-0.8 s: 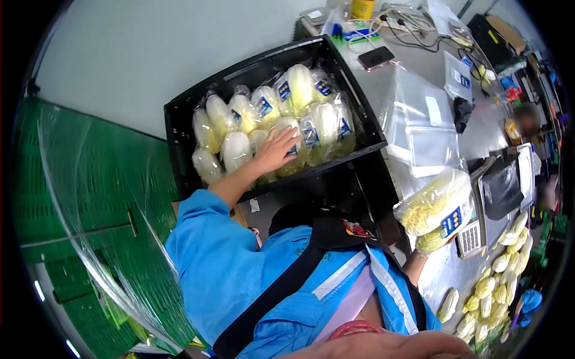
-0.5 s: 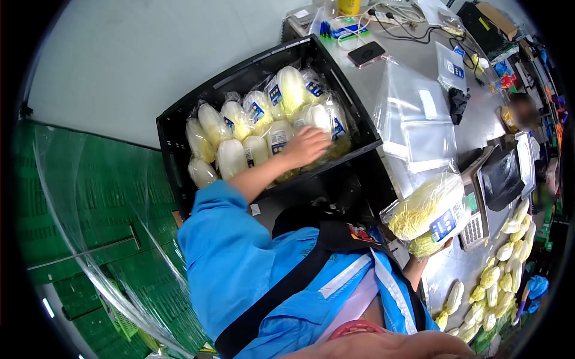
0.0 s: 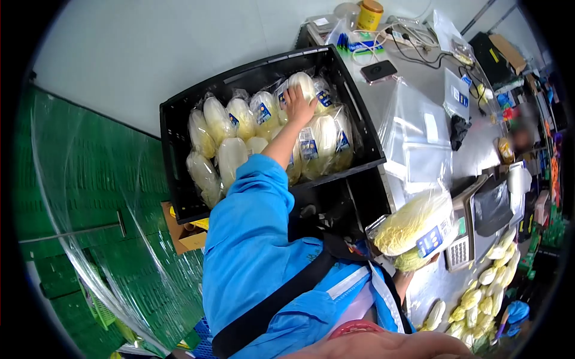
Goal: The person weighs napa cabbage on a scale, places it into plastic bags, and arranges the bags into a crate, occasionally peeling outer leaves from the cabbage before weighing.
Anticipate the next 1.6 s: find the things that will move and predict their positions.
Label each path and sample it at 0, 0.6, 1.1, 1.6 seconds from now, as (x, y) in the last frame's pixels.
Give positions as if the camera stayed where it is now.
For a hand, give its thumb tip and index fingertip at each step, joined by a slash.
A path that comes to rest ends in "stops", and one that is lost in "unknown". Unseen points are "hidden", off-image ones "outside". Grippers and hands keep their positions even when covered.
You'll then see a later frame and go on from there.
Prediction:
bag of napa cabbage with blue label: (415, 230) (412, 219) (395, 205) (256, 113)
left hand: (315, 101)/(299, 84) (278, 100)/(271, 87) (247, 117)/(238, 104) (242, 133)/(224, 113)
right hand: (441, 249)/(435, 226) (440, 240)/(430, 216) (433, 218)/(415, 193) (323, 106)/(326, 100)

